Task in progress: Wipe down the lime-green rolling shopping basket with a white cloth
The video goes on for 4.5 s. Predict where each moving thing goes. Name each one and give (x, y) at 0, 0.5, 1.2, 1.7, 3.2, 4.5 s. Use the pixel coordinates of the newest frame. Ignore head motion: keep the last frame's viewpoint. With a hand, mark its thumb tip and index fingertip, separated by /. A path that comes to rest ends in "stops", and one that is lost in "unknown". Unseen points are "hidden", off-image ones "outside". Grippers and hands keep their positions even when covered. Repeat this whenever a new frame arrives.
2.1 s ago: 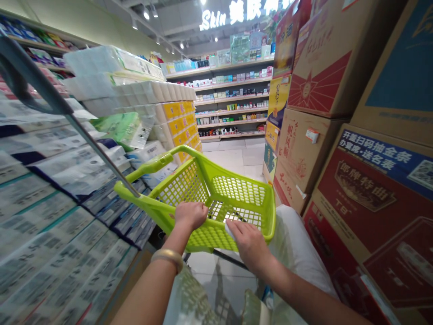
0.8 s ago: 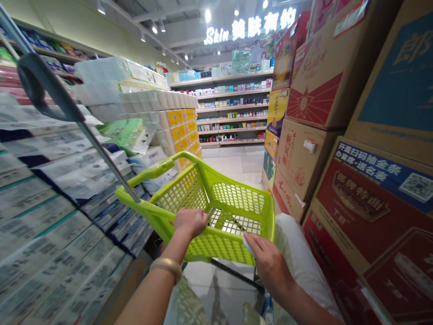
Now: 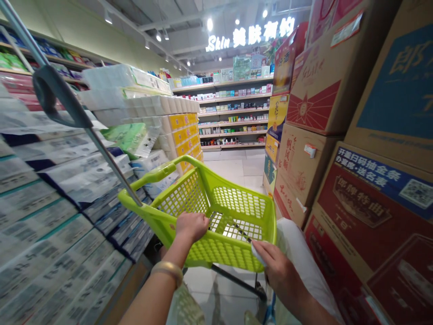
lime-green rolling shopping basket: (208, 214) (208, 213) (208, 214) (207, 213) (206, 208) (207, 202)
white cloth: (257, 253) (208, 234) (245, 249) (223, 242) (240, 253) (248, 234)
left hand: (206, 217)/(203, 225) (204, 217)/(202, 224) (205, 218)/(202, 226) (204, 218)/(202, 226) (198, 208)/(199, 201) (228, 263)/(231, 238)
right hand: (267, 256)/(250, 242) (218, 240)/(209, 228) (254, 253)/(240, 239) (231, 247)/(219, 233) (251, 260)/(234, 244) (247, 245)/(237, 235)

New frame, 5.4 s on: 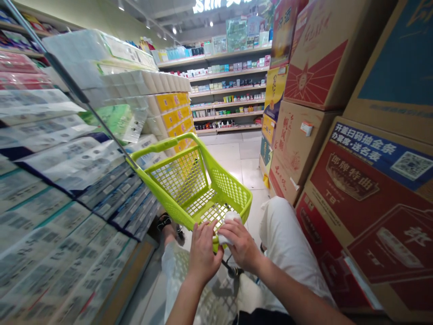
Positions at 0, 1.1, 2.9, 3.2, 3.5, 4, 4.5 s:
white cloth: (229, 225) (230, 222) (232, 221) (237, 214) (246, 203) (243, 207) (236, 216)
right hand: (229, 239)/(218, 231) (232, 236)/(221, 226) (234, 232)/(224, 224) (237, 228)/(228, 219) (244, 216)/(236, 207) (240, 221)/(232, 212) (233, 232)/(224, 223)

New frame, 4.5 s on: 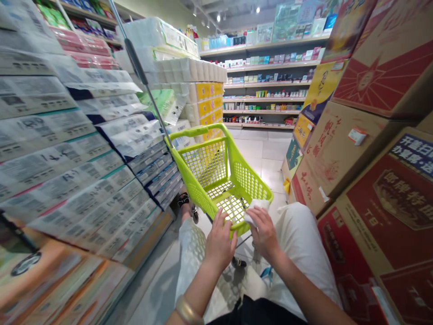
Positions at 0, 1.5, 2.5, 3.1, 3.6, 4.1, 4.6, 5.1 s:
lime-green rolling shopping basket: (219, 179) (218, 200) (216, 198) (217, 196) stops
white cloth: (256, 209) (252, 242) (251, 238) (270, 233) (267, 234) (270, 232) (272, 231) (267, 233)
left hand: (232, 231)/(235, 227) (212, 261)/(212, 256) (228, 261)/(228, 254) (229, 259)/(230, 251) (230, 260)/(232, 252) (233, 261)/(234, 251) stops
right hand: (251, 222)/(244, 212) (255, 249)/(243, 238) (254, 250)/(242, 239) (265, 239)/(257, 226) (264, 238)/(257, 226) (268, 235)/(261, 225) (268, 234)/(262, 224) (262, 239)/(256, 231)

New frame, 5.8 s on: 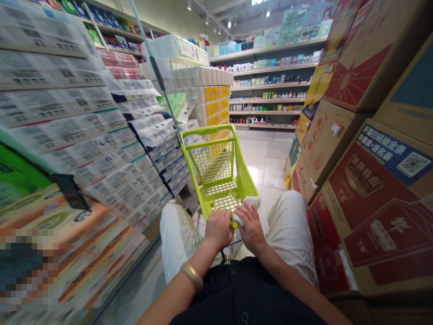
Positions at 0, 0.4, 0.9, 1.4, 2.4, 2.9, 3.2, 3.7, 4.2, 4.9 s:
white cloth: (248, 206) (254, 204) (251, 200) (247, 200) (240, 199) (238, 204) (238, 200) (237, 202) (237, 203) (234, 206)
left hand: (228, 226)/(230, 220) (228, 226)/(230, 220) (229, 225)/(228, 222) (221, 222)/(217, 225) (209, 208)/(211, 206) (223, 214)/(226, 205) (222, 215)/(226, 209) (223, 217)/(225, 214) (224, 218)/(224, 220) (222, 221)/(223, 223)
right hand: (243, 219)/(236, 210) (253, 212)/(247, 205) (250, 201)/(246, 197) (246, 208)/(240, 203) (238, 213)/(230, 207) (237, 219)/(229, 211) (235, 215)/(229, 207) (232, 211)/(225, 201) (230, 213)/(226, 203) (230, 215)/(227, 210)

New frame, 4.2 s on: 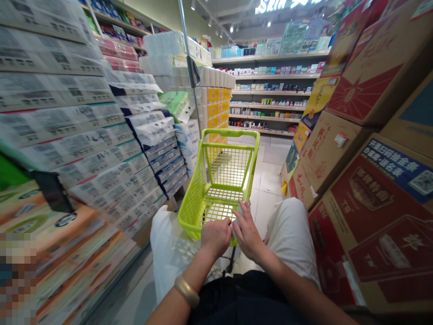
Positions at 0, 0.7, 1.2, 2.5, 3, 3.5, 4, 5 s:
white cloth: (242, 210) (240, 213) (239, 222) (243, 205) (239, 210) (238, 209) (239, 211) (234, 205)
left hand: (228, 226)/(228, 228) (226, 229)/(226, 231) (227, 230)/(226, 231) (225, 229)/(225, 231) (225, 229)/(224, 231) (224, 230)/(224, 232) (224, 229)/(224, 233) (209, 221)/(214, 224)
right hand: (235, 221)/(230, 210) (235, 224)/(231, 218) (233, 237)/(228, 230) (242, 207)/(237, 202) (240, 211)/(235, 206) (238, 211)/(233, 208) (237, 215)/(232, 212) (225, 214)/(220, 212)

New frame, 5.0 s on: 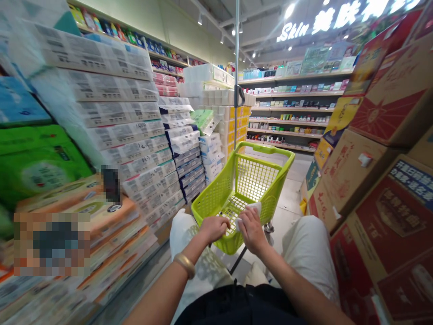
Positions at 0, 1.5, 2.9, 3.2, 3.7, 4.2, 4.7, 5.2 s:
white cloth: (250, 212) (254, 207) (264, 201) (252, 207) (252, 206) (277, 194) (261, 202) (256, 205)
left hand: (226, 225)/(230, 229) (235, 228)/(233, 228) (229, 225)/(225, 224) (228, 222)/(223, 226) (226, 217)/(222, 229) stops
right hand: (242, 220)/(237, 218) (249, 212)/(246, 211) (257, 206)/(253, 202) (243, 215)/(240, 209) (246, 211)/(242, 207) (268, 201)/(264, 195) (255, 212)/(250, 206) (249, 215)/(244, 208)

